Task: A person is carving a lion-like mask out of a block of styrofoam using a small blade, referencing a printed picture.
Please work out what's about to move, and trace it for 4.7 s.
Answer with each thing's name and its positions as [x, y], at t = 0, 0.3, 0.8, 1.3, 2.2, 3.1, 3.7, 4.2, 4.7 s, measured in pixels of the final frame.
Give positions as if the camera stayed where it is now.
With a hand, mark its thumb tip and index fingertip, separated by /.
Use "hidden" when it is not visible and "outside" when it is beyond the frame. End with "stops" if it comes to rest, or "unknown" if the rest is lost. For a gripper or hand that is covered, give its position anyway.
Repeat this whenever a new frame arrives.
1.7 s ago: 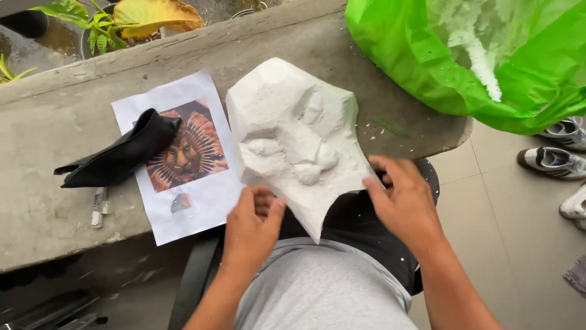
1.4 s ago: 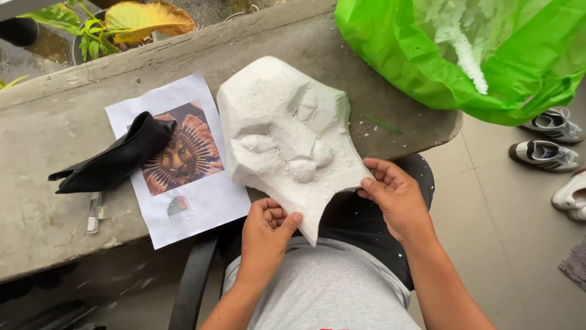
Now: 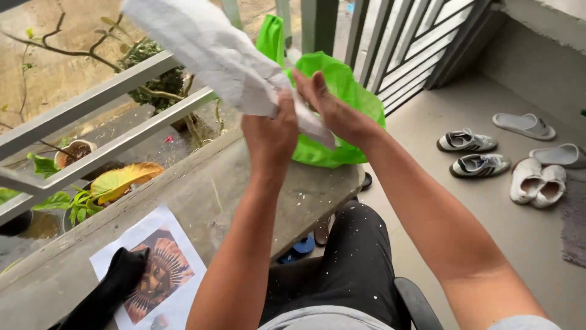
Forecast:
white styrofoam lion mask: [224, 62] [232, 54] [219, 63] [217, 74] [195, 121] [211, 217] [220, 219] stops
left hand: [286, 93]/[281, 83] [291, 92]/[285, 85] [284, 90]/[281, 83] [285, 93]/[281, 85] [240, 131]/[238, 127] [220, 256]/[208, 268] [361, 250]/[367, 243] [354, 218]/[356, 213] [356, 206]/[358, 206]
right hand: [319, 71]/[290, 69] [320, 63]/[291, 73] [320, 64]/[297, 76] [308, 76]/[305, 84] [321, 91]/[314, 88] [377, 302]/[383, 301] [385, 231]/[385, 228] [373, 211]/[367, 208] [371, 210]/[367, 208]

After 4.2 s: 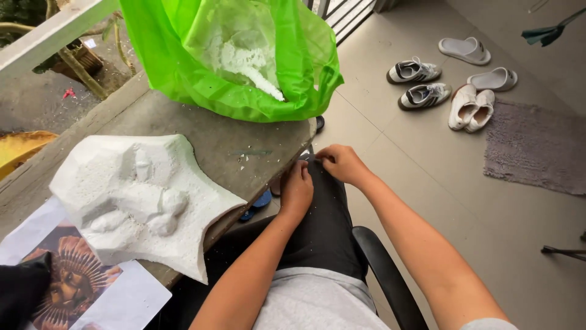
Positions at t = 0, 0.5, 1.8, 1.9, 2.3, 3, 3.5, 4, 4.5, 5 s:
white styrofoam lion mask: [139, 197] [139, 197] [141, 196] [141, 194] [98, 171] [47, 104] [62, 97] [80, 106] [100, 150] [135, 154]
left hand: [304, 169]/[305, 163] [305, 157]/[307, 155] [71, 249]/[37, 246] [75, 245]/[47, 237] [31, 220]/outside [65, 187]/[47, 179] [81, 174]/[67, 169] [90, 179]/[78, 172] [116, 210]/[103, 201] [136, 218]/[131, 203]
right hand: [323, 159]/[316, 156] [321, 157]/[317, 155] [178, 164]/[164, 146] [181, 174]/[168, 152] [156, 166]/[151, 133] [130, 152]/[126, 126] [124, 199]/[101, 167] [170, 150]/[160, 138] [257, 153]/[254, 151] [261, 149]/[266, 146]

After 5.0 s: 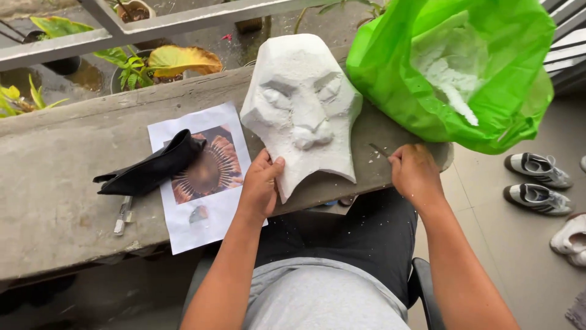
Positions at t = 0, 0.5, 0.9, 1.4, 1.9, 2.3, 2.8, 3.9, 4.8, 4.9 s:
white styrofoam lion mask: [304, 110] [313, 126] stops
small metal blade: [381, 151] [363, 156] [329, 158] [314, 156] [311, 159] stops
left hand: [283, 157]/[281, 144] [290, 168]/[275, 151] [298, 174]/[277, 155] [313, 184]/[285, 156] stops
right hand: [391, 160]/[397, 159] [375, 166]/[376, 156] [340, 163]/[335, 158] [332, 162]/[327, 159] [331, 158]/[324, 161] [330, 159]/[324, 161] [327, 162]/[321, 164] [329, 159]/[318, 165] [331, 161]/[322, 167] [332, 160]/[324, 165]

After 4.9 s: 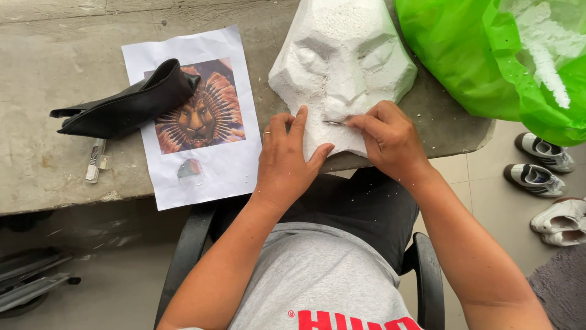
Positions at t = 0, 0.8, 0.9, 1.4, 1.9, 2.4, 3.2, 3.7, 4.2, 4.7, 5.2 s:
white styrofoam lion mask: [343, 72] [343, 72] [343, 72] [343, 72] [344, 76] [343, 77] [343, 80] [343, 80] [344, 79] [349, 80] [347, 100]
small metal blade: [335, 122] [339, 124] [335, 124] [334, 129] [359, 129] [326, 146] [320, 147] [324, 150] [335, 146] [347, 152] [352, 171]
left hand: [332, 146]/[303, 108] [333, 147]/[303, 112] [333, 147]/[303, 112] [333, 147]/[303, 113] [332, 145]/[318, 116] [321, 155]/[301, 131] [321, 157]/[304, 127] [321, 159]/[303, 128] [322, 158]/[305, 128] [325, 160]/[308, 131] [341, 180]/[320, 156]
right hand: [362, 121]/[351, 126] [364, 125]/[355, 129] [362, 129]/[349, 131] [355, 139]/[343, 134] [376, 133]/[368, 131] [350, 165]/[334, 154] [336, 165]/[327, 152] [332, 156]/[334, 154] [340, 153]/[347, 161] [369, 171]/[368, 170] [361, 172]/[361, 177]

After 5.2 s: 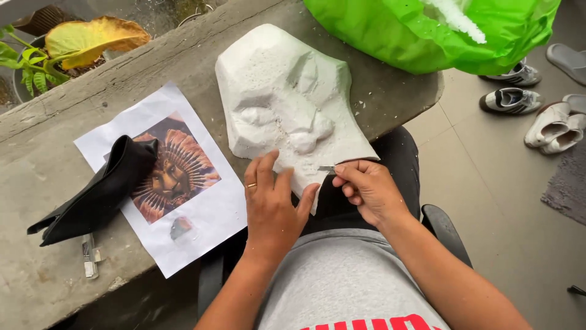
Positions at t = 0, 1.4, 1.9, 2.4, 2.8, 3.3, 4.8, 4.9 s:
small metal blade: [328, 169] [327, 168] [328, 165] [330, 162] [329, 160] [330, 158] [345, 154] [343, 155]
left hand: [318, 183]/[290, 169] [323, 185]/[282, 145] [322, 184]/[281, 144] [322, 184]/[281, 144] [321, 182]/[279, 144] [322, 182]/[280, 144] [313, 166]/[299, 165] [305, 169]/[298, 166]
right hand: [337, 167]/[338, 171] [331, 168]/[338, 176] [333, 166]/[339, 174] [335, 162]/[342, 171] [338, 161]/[344, 170] [338, 160]/[344, 169] [356, 154]/[359, 157] [355, 155]/[358, 158]

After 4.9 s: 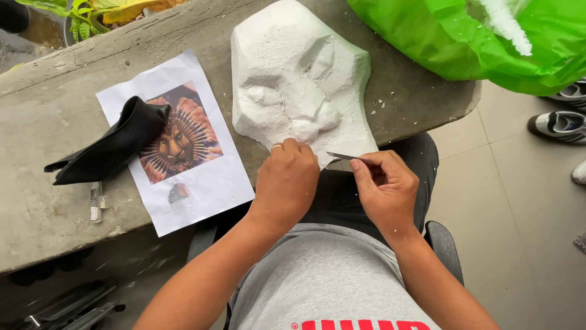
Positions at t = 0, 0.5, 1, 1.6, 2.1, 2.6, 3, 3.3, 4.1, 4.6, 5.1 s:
white styrofoam lion mask: [300, 94] [300, 94] [300, 94] [300, 94] [300, 94] [300, 94] [300, 94] [300, 94] [303, 92] [303, 86] [317, 94]
small metal blade: [342, 156] [352, 152] [364, 146] [355, 135] [319, 126] [306, 144] [307, 150] [339, 165] [369, 99] [368, 97] [366, 95]
left hand: [304, 162]/[297, 158] [289, 119]/[288, 123] outside [275, 56]/[273, 44] [305, 144]/[304, 135] [295, 139]/[293, 157] [302, 142]/[297, 163] [309, 149]/[306, 154] [231, 85]/[216, 80] [223, 95]/[223, 93] [230, 107]/[240, 98]
right hand: [356, 158]/[359, 162] [366, 156]/[369, 156] [377, 153]/[377, 156] [373, 140]/[374, 141] [339, 128]/[338, 131] [313, 156]/[320, 147] [320, 152]/[318, 154] [326, 142]/[330, 147] [371, 111]/[375, 114] [364, 116]/[372, 114] [369, 113]/[374, 107]

